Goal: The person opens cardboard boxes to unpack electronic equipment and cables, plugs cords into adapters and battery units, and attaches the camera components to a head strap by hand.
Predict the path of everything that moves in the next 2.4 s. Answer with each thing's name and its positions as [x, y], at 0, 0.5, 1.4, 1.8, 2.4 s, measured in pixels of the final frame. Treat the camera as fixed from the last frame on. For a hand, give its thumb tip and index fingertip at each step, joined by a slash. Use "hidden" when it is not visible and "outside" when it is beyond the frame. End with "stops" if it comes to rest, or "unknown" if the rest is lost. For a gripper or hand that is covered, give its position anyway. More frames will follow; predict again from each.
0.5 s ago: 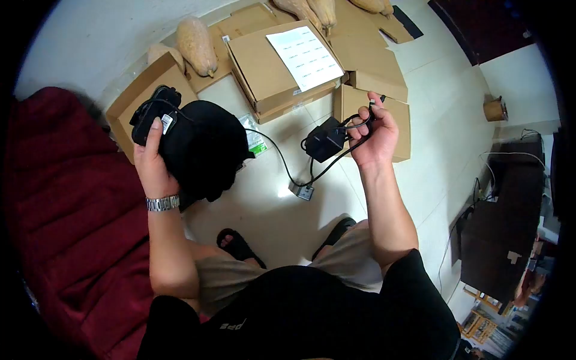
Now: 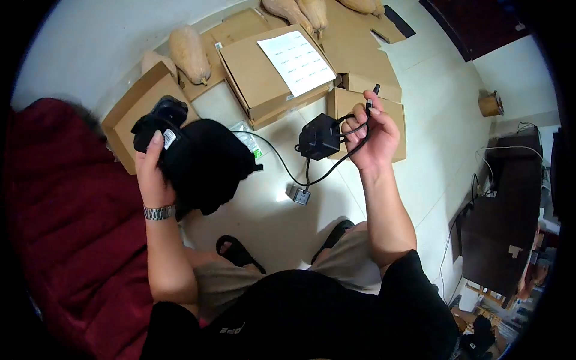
black cap with mounted camera: [200, 158] [258, 192] [242, 191] [235, 187] [227, 204]
black battery unit with cables: [320, 138] [316, 148] [284, 137] [236, 136] [217, 171]
left hand: [154, 134]/[159, 122] [228, 166]/[247, 150] [181, 156]/[210, 137] [179, 159]/[187, 124] [206, 192]/[218, 155]
right hand: [374, 110]/[366, 92] [390, 116]/[382, 96] [324, 137]/[321, 111] [306, 158]/[294, 123] [271, 162]/[272, 151]

